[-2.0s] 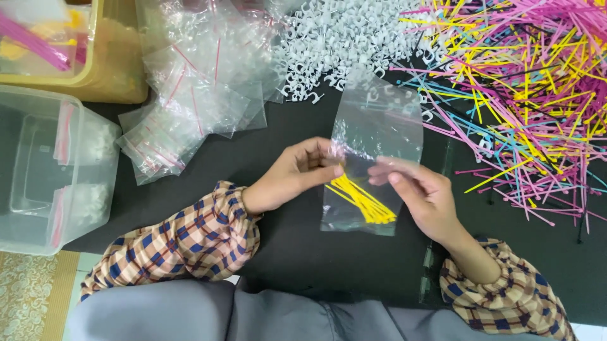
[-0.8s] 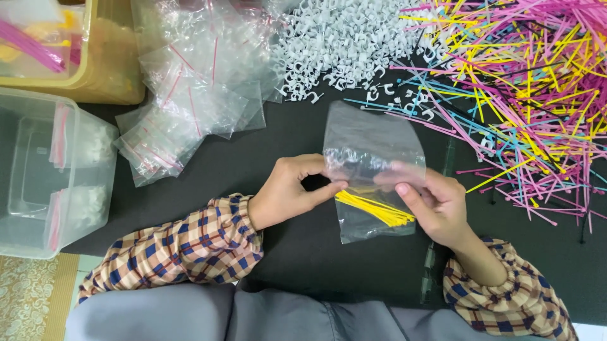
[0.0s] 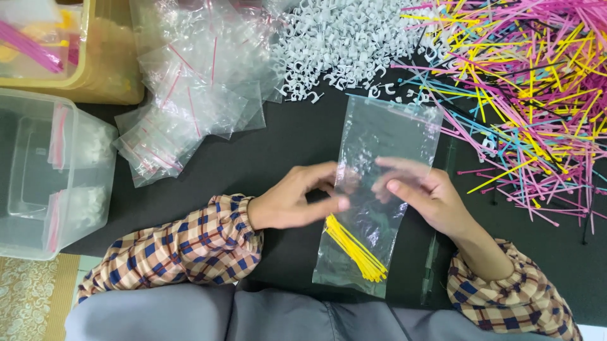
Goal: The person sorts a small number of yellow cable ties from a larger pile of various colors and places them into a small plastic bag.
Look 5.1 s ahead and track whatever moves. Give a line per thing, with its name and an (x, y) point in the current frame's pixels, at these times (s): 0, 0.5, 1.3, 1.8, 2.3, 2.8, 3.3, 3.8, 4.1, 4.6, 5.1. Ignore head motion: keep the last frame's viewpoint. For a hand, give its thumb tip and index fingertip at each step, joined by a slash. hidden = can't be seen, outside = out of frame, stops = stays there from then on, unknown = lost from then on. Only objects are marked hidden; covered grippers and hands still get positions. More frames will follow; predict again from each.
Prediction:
clear plastic bag of yellow cable ties: (368, 204) (360, 213) (350, 232) (350, 227) (352, 222) (355, 224) (355, 223) (357, 211) (356, 212) (349, 208) (356, 207)
left hand: (353, 202)/(359, 183) (336, 160)/(339, 141) (319, 156)/(333, 167) (325, 153)/(324, 127) (328, 161)/(331, 148) (324, 158)/(336, 165) (331, 172)/(340, 162) (327, 161)/(337, 157) (327, 163)/(337, 167) (330, 167)/(336, 140) (334, 163)/(338, 154)
right hand: (390, 186)/(375, 162) (398, 174)/(386, 158) (398, 189)/(398, 139) (392, 177)/(388, 154) (396, 179)/(396, 151) (409, 175)/(393, 181) (399, 188)/(389, 176) (400, 175)/(395, 167) (410, 174)/(399, 174) (392, 184)/(394, 154) (398, 176)/(394, 162)

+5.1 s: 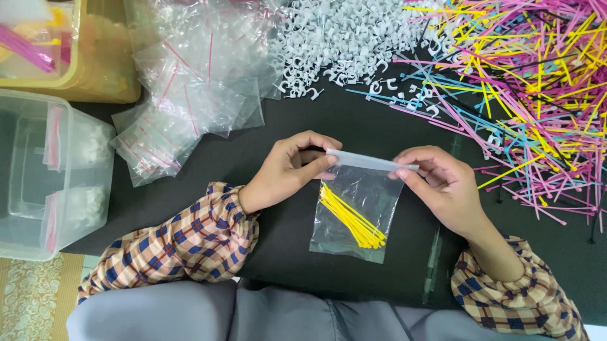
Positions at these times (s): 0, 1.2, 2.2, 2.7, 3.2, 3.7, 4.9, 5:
clear plastic bag of yellow cable ties: (358, 207) (356, 203) (358, 202) (360, 197) (362, 196) (365, 199) (366, 185) (386, 163)
left hand: (335, 162)/(339, 152) (333, 158)/(339, 148) (322, 170)/(334, 143) (334, 167)/(341, 155) (338, 174)/(339, 161) (338, 173)/(340, 164) (337, 173)/(342, 155) (339, 179)/(333, 140)
right hand: (401, 174)/(396, 160) (399, 171)/(391, 165) (405, 179)/(391, 176) (395, 182)/(395, 152) (400, 179)/(400, 166) (400, 184)/(398, 177) (397, 180)/(402, 169) (418, 170)/(427, 165)

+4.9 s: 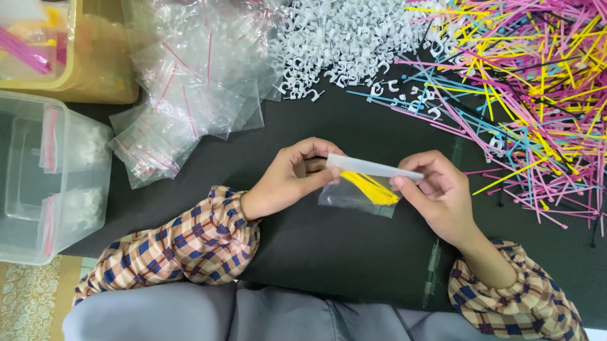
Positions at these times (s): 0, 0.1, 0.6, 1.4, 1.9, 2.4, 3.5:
clear plastic bag of yellow cable ties: (366, 186) (386, 164) (366, 165) (310, 181) (19, 150) outside (25, 8)
left hand: (337, 173)/(342, 156) (339, 180)/(333, 140) (340, 184)/(346, 172) (290, 188)/(280, 159) outside outside (33, 35)/(4, 5)
right hand: (397, 181)/(402, 170) (419, 170)/(428, 166) (355, 221)/(356, 197) (351, 173)/(349, 161) (81, 111)/(55, 59) outside outside

